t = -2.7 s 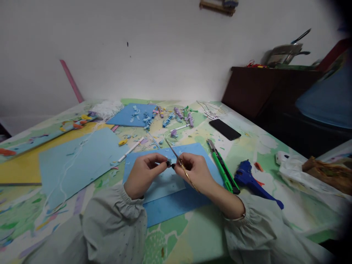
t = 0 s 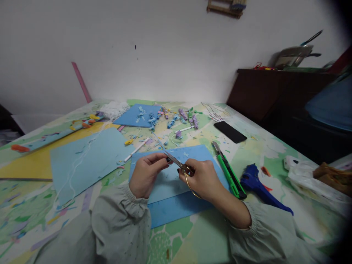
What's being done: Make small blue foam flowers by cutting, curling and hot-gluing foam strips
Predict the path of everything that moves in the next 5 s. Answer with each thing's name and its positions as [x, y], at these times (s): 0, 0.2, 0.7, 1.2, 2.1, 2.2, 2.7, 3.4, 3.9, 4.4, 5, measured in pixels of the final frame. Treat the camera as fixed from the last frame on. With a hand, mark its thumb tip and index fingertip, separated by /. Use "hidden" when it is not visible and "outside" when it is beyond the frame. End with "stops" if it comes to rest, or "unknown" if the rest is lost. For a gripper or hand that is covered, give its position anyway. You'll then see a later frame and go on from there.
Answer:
gold-handled scissors: [183, 166] [183, 167] [190, 164] [190, 165] [183, 167] [183, 167] [183, 167] [183, 167] [183, 167] [183, 167] [188, 163]
small light blue foam piece: [170, 158] [170, 158] [179, 164] [179, 166] [173, 159] [173, 159] [173, 159] [173, 159] [171, 159] [171, 158] [178, 166]
left hand: [172, 159]/[172, 157] [171, 159]/[171, 157] [175, 165]/[181, 165] [175, 165]/[182, 165] [173, 160]/[174, 160] [173, 160]/[174, 160] [173, 159]/[173, 159] [173, 160]/[173, 159] [172, 159]/[172, 158] [171, 158]/[171, 158] [179, 168]/[178, 169]
right hand: [182, 171]/[185, 175] [183, 171]/[186, 176] [182, 166]/[183, 173] [182, 169]/[184, 169] [180, 172]/[184, 174] [180, 172]/[184, 174] [180, 172]/[183, 173] [180, 171]/[184, 174] [180, 172]/[186, 175] [182, 171]/[187, 176] [182, 169]/[181, 168]

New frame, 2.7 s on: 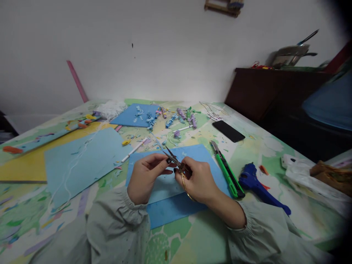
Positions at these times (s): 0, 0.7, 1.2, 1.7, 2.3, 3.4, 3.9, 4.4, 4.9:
small light blue foam piece: [171, 159] [171, 159] [169, 159] [168, 158] [176, 166] [168, 158] stops
left hand: [171, 160]/[171, 159] [171, 160]/[171, 159] [170, 159]/[170, 158] [169, 158]/[169, 158] [177, 168]/[176, 169] [171, 159]/[170, 159] stops

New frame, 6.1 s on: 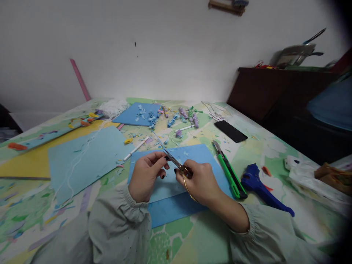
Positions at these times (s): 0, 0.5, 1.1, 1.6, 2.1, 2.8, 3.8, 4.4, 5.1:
right hand: [179, 172]/[184, 176] [180, 171]/[185, 176] [180, 172]/[184, 176] [180, 172]/[184, 176] [179, 173]/[185, 180] [176, 175]/[182, 182] stops

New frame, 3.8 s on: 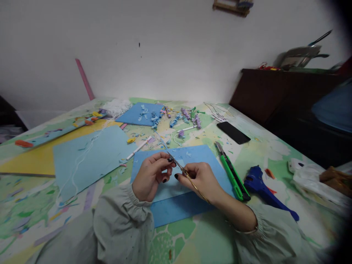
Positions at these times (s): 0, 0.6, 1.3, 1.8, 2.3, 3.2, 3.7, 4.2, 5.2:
gold-handled scissors: [186, 173] [186, 173] [186, 174] [188, 171] [195, 163] [208, 159] stops
small light blue foam piece: [172, 159] [172, 160] [171, 160] [170, 161] [169, 160] [183, 168] [182, 169] [184, 169] [182, 171]
left hand: [173, 161]/[171, 160] [173, 161]/[169, 160] [170, 162]/[168, 160] [169, 160]/[168, 160] [168, 159]/[167, 159] [183, 167]/[182, 171] [183, 168]/[181, 172] stops
right hand: [179, 177]/[188, 183] [179, 177]/[187, 183] [180, 177]/[187, 184] [179, 172]/[191, 179] [193, 166]/[197, 163] [184, 166]/[186, 169] [185, 167]/[186, 169] [186, 168]/[186, 169] [183, 168]/[186, 168]

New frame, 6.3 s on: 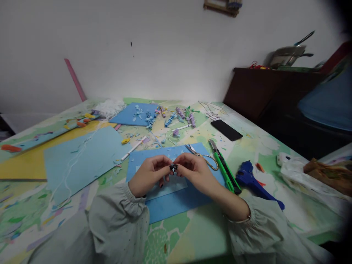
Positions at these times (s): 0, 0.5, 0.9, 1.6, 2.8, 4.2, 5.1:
small light blue foam piece: [174, 169] [173, 171] [173, 172] [170, 172] hidden hidden [169, 196]
blue hot glue gun: [252, 182] [252, 182] [252, 182] [252, 182] [252, 182] [253, 178] [283, 181]
left hand: [176, 168]/[174, 168] [176, 169]/[173, 170] [173, 170]/[172, 169] [159, 162]/[161, 161] [157, 168]/[160, 166] [166, 196]/[170, 197] [166, 196]/[171, 197]
right hand: [176, 166]/[174, 166] [176, 167]/[174, 170] [177, 169]/[174, 171] [175, 173]/[169, 171] [173, 178]/[172, 180] [258, 188]/[260, 175] [287, 198]/[273, 186]

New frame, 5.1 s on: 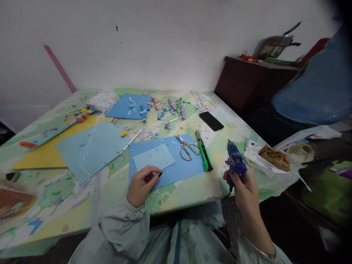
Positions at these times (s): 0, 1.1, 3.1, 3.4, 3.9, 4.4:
small light blue foam piece: [161, 173] [161, 183] stops
blue hot glue gun: [235, 161] [200, 197] [200, 199] [202, 199] [200, 199] hidden
left hand: [159, 173]/[163, 174] [155, 188]/[161, 181] [154, 189]/[161, 182] [154, 188]/[161, 182] [154, 189]/[162, 183] [154, 185]/[160, 180]
right hand: [232, 171]/[229, 164] [194, 207]/[194, 211] [194, 211]/[193, 210] [195, 212]/[194, 212] [194, 212]/[195, 217] unknown

